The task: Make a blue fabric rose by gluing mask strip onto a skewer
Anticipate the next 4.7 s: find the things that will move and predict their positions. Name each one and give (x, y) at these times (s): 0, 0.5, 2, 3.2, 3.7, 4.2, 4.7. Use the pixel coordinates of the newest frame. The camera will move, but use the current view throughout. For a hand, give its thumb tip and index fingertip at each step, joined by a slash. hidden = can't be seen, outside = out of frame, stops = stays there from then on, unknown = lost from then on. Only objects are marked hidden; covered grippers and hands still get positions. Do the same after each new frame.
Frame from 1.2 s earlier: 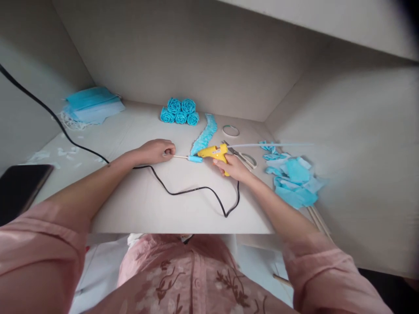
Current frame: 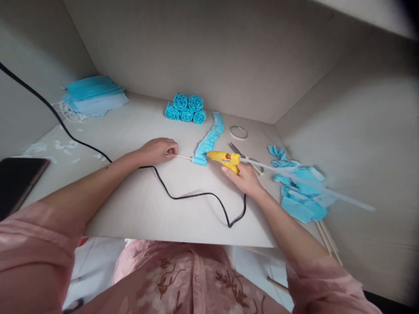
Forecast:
right hand: (221, 168)/(226, 173) (219, 170)/(227, 176) (224, 167)/(222, 164) (223, 168)/(225, 169) stops

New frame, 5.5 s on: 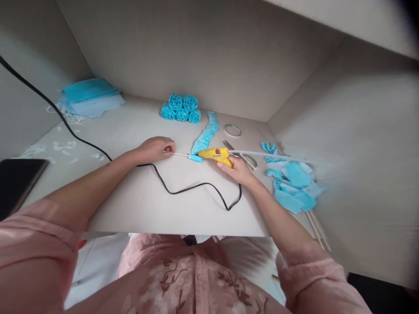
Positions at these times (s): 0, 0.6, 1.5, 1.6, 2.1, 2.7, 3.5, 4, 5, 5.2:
yellow hot glue gun: (216, 154) (216, 155) (217, 152) (218, 153) (223, 148) (226, 150) (219, 154) (219, 153) (216, 156) (221, 153)
right hand: (217, 164)/(222, 167) (217, 164)/(222, 167) (218, 162)/(220, 165) (219, 161)/(220, 165) (224, 159)/(223, 162) (224, 159)/(226, 164) (219, 163)/(220, 165) (220, 162)/(221, 166) (218, 164)/(222, 168) (222, 162)/(225, 168)

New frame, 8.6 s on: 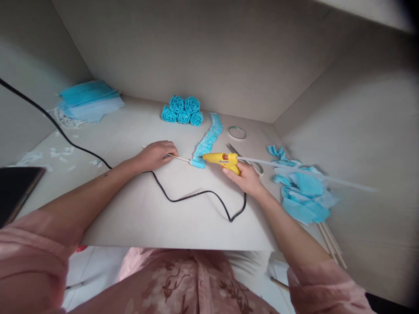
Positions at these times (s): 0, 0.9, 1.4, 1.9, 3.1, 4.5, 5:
yellow hot glue gun: (223, 160) (223, 159) (221, 160) (228, 154) (230, 154) (224, 157) (225, 158)

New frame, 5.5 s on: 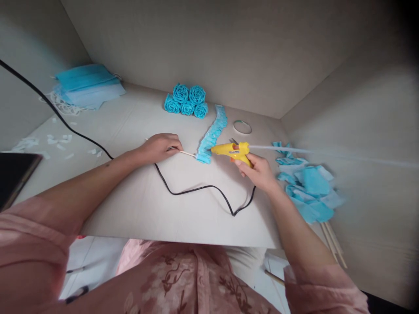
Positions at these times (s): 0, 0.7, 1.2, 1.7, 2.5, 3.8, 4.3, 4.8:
yellow hot glue gun: (233, 150) (229, 153) stops

